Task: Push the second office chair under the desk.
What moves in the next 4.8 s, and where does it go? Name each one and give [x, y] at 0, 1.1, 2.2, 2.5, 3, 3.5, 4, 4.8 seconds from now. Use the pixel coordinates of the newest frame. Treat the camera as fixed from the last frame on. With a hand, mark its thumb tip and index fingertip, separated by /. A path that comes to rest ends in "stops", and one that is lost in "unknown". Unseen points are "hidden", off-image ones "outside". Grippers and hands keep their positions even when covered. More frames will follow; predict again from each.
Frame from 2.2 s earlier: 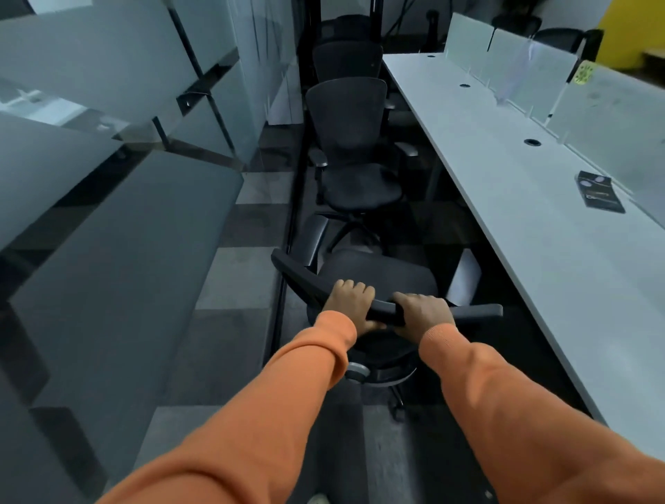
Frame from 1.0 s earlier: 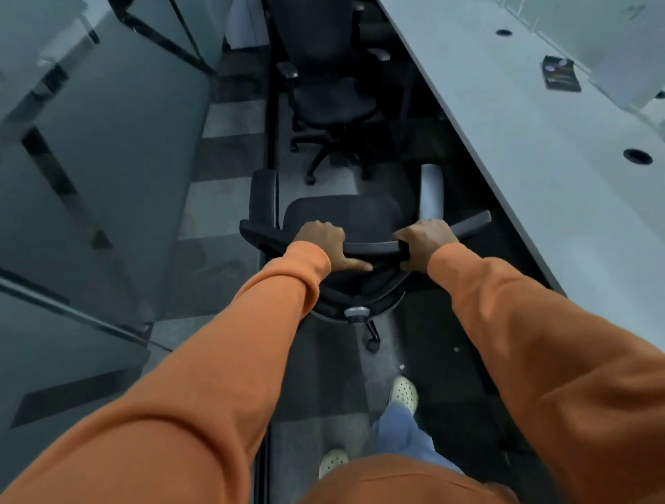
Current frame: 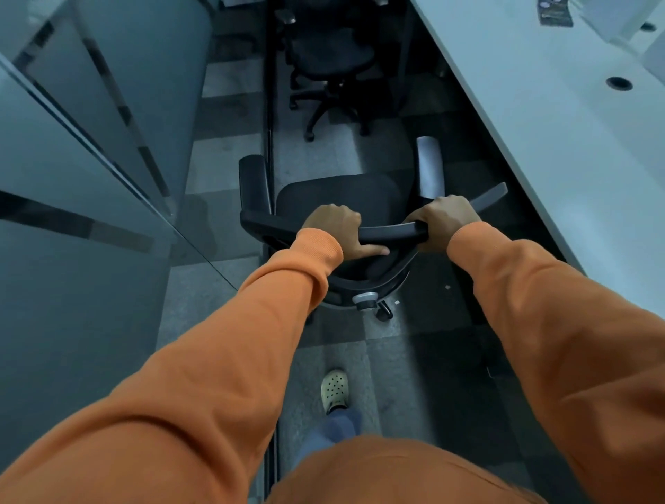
black office chair: [351, 220] [492, 290] [468, 193] [479, 169] [461, 142] [417, 132] [382, 138] [356, 172]
left hand: [387, 250]/[342, 236] [510, 321]/[464, 281] [467, 186]/[458, 164] [475, 159]/[464, 141] [455, 152]/[454, 131] [376, 147]/[391, 132] [336, 141]/[357, 130] [322, 166]/[360, 171]
right hand: [418, 242]/[411, 229] [545, 336]/[538, 303] [487, 207]/[499, 186] [492, 179]/[507, 162] [454, 148]/[502, 164] [380, 145]/[409, 179] [330, 138]/[350, 179] [317, 149]/[314, 199]

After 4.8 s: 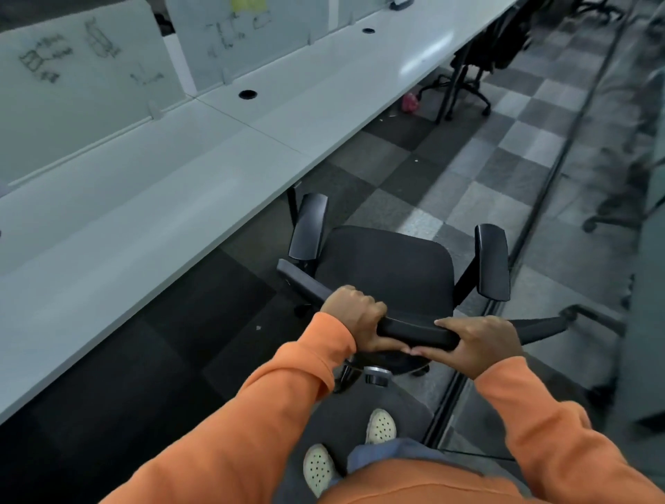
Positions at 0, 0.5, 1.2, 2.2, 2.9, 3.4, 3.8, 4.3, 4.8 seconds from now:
black office chair: [390, 303] [423, 270] [497, 181] [505, 95] [506, 62] [504, 48] [497, 38] [504, 28] [523, 17]
left hand: [410, 347]/[370, 318] [434, 299]/[391, 282] [512, 201]/[478, 188] [518, 105]/[493, 101] [516, 59]/[490, 65] [513, 45]/[491, 49] [511, 33]/[490, 38] [518, 24]/[496, 32] [531, 14]/[511, 24]
right hand: [420, 346]/[441, 325] [440, 302]/[467, 294] [522, 193]/[537, 193] [527, 94]/[522, 97] [514, 61]/[511, 63] [514, 44]/[506, 46] [513, 32]/[505, 31] [524, 15]/[504, 23] [539, 6]/[518, 14]

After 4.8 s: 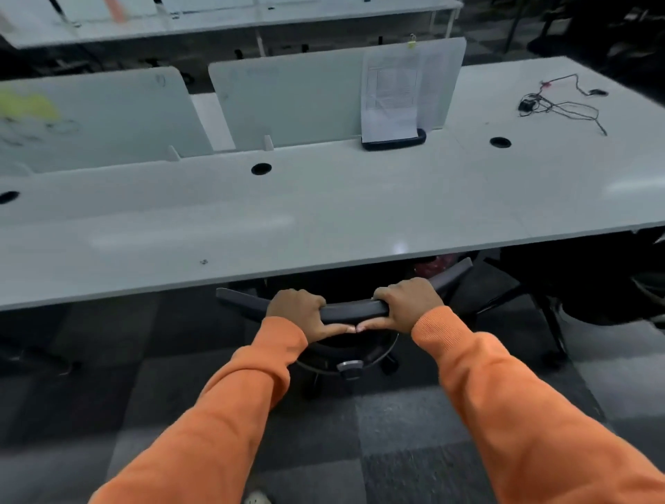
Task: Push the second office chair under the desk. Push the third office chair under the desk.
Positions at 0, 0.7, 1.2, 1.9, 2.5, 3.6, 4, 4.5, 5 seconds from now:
black office chair: [348, 320] [380, 334] [369, 335] [372, 339] hidden hidden hidden hidden hidden
left hand: [354, 330]/[321, 313] [384, 345]/[347, 319] [373, 341]/[342, 313] [334, 300]/[324, 291] outside outside outside outside outside
right hand: [360, 331]/[377, 299] [402, 352]/[404, 315] [377, 345]/[392, 311] [346, 305]/[349, 303] outside outside outside outside outside

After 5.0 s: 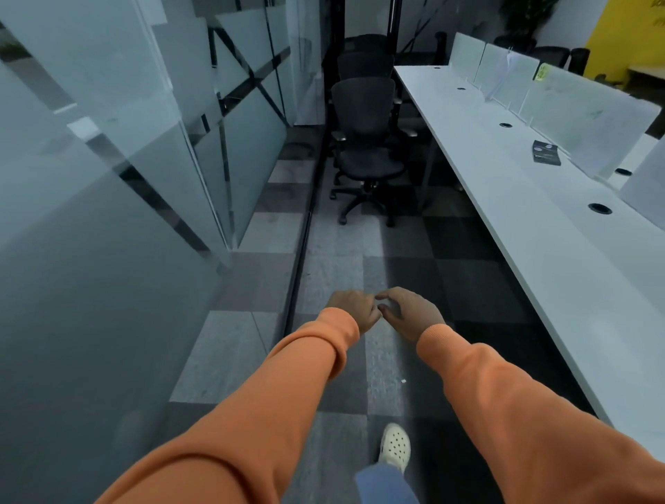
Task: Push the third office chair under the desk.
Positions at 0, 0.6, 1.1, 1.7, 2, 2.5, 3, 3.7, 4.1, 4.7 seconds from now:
left hand: [376, 302]/[365, 299] [398, 202]/[389, 207] [374, 172]/[368, 177] [360, 144]/[356, 145] [364, 132]/[361, 130] [361, 118]/[358, 115] [350, 100]/[348, 100] [350, 94]/[350, 95] [345, 96]/[344, 97] [339, 85]/[335, 84]
right hand: [380, 305]/[377, 298] [404, 209]/[399, 206] [378, 170]/[378, 167] [362, 143]/[367, 142] [367, 130]/[368, 128] [368, 116]/[369, 111] [354, 103]/[354, 98] [350, 93]/[351, 96] [350, 91]/[351, 95] [340, 89]/[343, 88]

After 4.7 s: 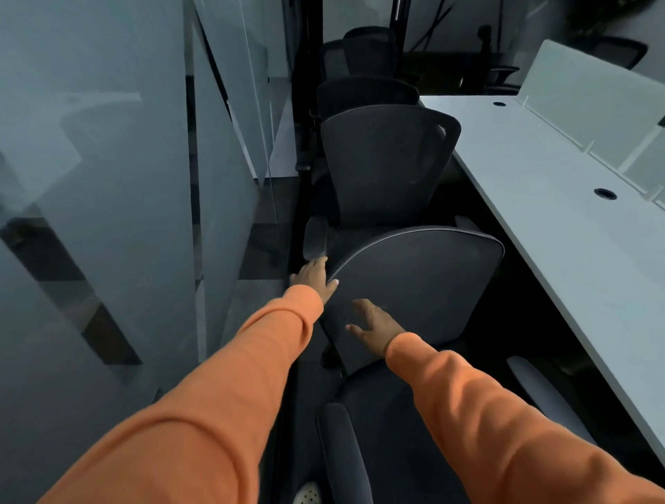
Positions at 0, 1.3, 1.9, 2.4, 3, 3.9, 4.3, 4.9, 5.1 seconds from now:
black office chair: [416, 348] [378, 424] [415, 453] outside outside outside outside outside outside
left hand: [337, 282]/[324, 266] outside outside outside outside unknown
right hand: [347, 325]/[354, 301] outside outside outside outside unknown

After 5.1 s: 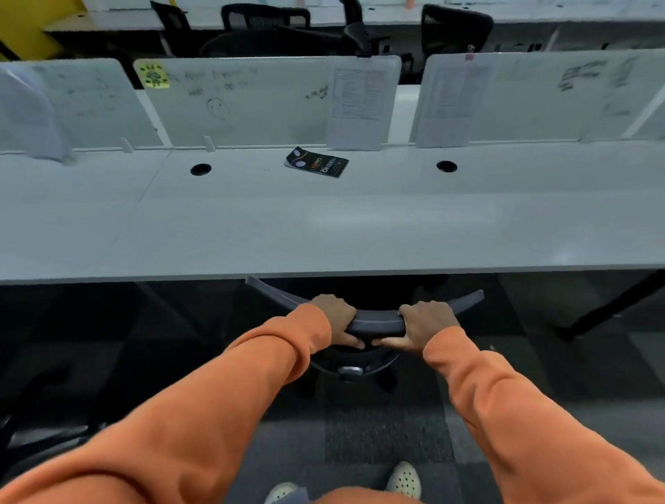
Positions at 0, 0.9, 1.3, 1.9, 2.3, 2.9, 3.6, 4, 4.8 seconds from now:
black office chair: [366, 330] [371, 412] [480, 445] outside outside outside outside outside outside
left hand: [362, 346]/[342, 325] [350, 482]/[350, 441] outside/[451, 445] outside/[618, 433] outside outside outside outside outside
right hand: [375, 341]/[405, 318] [363, 491]/outside outside outside outside outside outside outside outside

